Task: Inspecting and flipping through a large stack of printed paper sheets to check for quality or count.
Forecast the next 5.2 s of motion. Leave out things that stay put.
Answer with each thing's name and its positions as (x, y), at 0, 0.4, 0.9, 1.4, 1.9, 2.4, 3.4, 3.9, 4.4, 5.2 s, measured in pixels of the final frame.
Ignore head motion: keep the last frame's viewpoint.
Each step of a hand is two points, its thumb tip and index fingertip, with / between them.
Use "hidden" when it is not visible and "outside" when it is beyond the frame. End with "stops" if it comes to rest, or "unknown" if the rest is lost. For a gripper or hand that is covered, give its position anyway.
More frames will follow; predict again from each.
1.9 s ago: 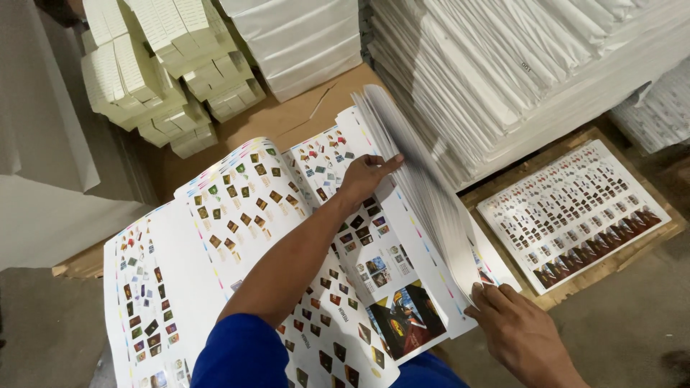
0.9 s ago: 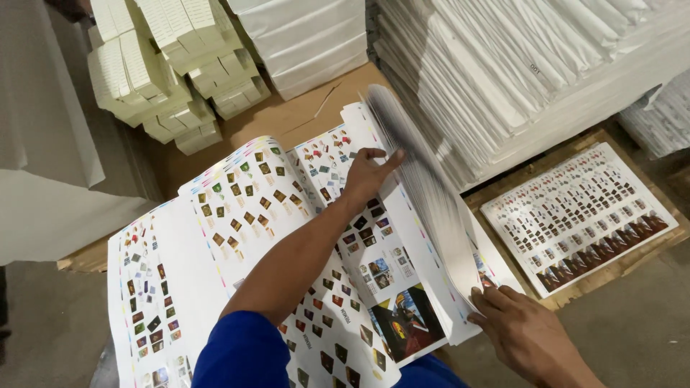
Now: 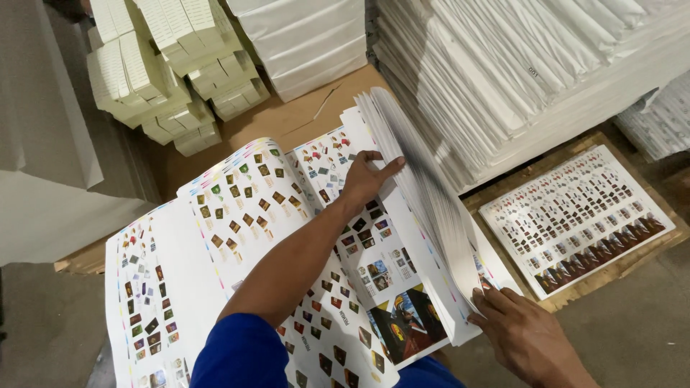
left hand: (400, 164)/(379, 160) (385, 173)/(361, 136) (399, 157)/(383, 157) (401, 162)/(382, 158) (394, 166)/(379, 157) (384, 174)/(368, 135) (399, 162)/(382, 167) (394, 168)/(379, 168) (382, 170)/(358, 135) (400, 160)/(385, 162)
right hand: (477, 322)/(472, 315) (491, 288)/(502, 298) (474, 326)/(467, 307) (471, 321)/(470, 303) (471, 322)/(469, 299) (493, 289)/(501, 295) (476, 325)/(467, 312) (472, 323)/(467, 307) (498, 287)/(501, 292) (474, 325)/(470, 301)

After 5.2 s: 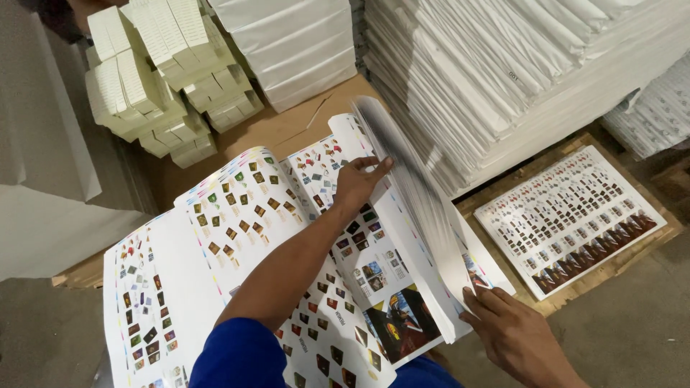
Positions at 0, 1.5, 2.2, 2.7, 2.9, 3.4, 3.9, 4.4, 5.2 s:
left hand: (391, 163)/(378, 167) (386, 155)/(376, 177) (389, 161)/(374, 176) (379, 171)/(366, 167) (374, 173)/(356, 146) (387, 156)/(377, 177) (388, 159)/(376, 174) (382, 164)/(374, 174) (374, 146)/(375, 173)
right hand: (468, 322)/(464, 298) (462, 316)/(461, 292) (465, 317)/(464, 295) (471, 300)/(477, 284) (479, 282)/(487, 291) (463, 317)/(459, 292) stops

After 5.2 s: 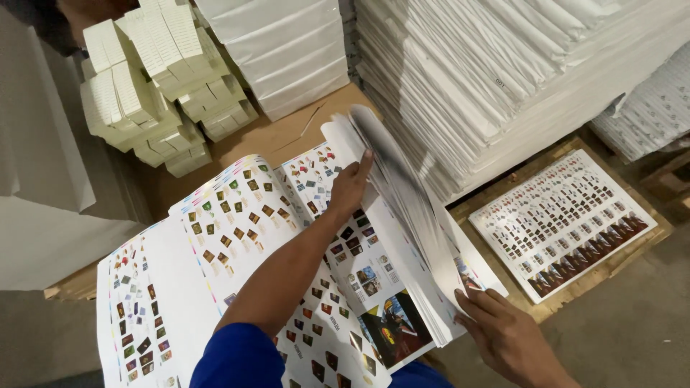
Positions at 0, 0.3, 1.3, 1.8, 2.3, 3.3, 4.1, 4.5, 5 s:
stack of large printed paper sheets: (339, 264) (339, 264) (336, 264) (340, 264) (339, 263) (339, 262) (330, 279) (294, 292) (255, 321)
left hand: (369, 155)/(371, 181) (381, 163)/(371, 185) (373, 178)/(363, 171) (370, 156)/(376, 183) (385, 167)/(373, 184) (375, 173)/(369, 180) (371, 194)/(348, 160) (204, 341)/(200, 320) outside
right hand: (462, 324)/(457, 297) (460, 323)/(456, 299) (483, 294)/(482, 294) (464, 322)/(458, 295) (461, 321)/(457, 297) (465, 318)/(461, 294) (494, 289)/(493, 261) (467, 268)/(464, 247) outside

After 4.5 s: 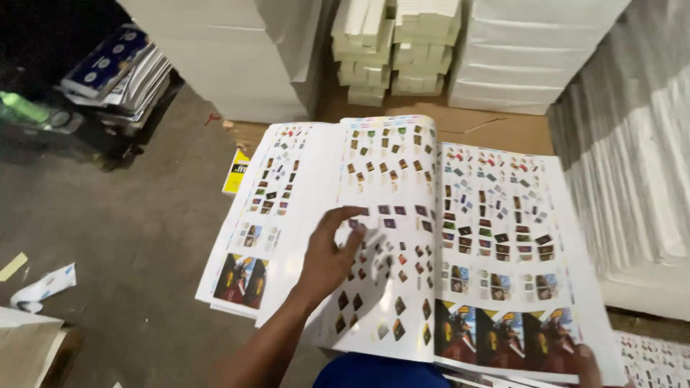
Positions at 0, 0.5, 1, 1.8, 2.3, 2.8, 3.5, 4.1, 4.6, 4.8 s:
stack of large printed paper sheets: (420, 248) (392, 244) (393, 236) (401, 245) (407, 249) (420, 251) (432, 255) (429, 255) (426, 246) (409, 247)
left hand: (362, 228)/(362, 212) (286, 261)/(283, 255) (306, 278)/(276, 265) (295, 283)/(286, 264) (324, 299)/(317, 270) (383, 307)/(364, 276) (377, 267)/(394, 273) (506, 376)/(496, 315) (515, 332)/(482, 311) (532, 205)/(525, 202)
right hand: (583, 351)/(590, 332) (349, 320)/(347, 277) (383, 292)/(389, 256) (389, 293)/(391, 253) (406, 280)/(417, 236) (440, 279)/(456, 233) (599, 302)/(574, 306) (615, 295)/(564, 294) (594, 316)/(577, 310) (579, 337)/(576, 306)

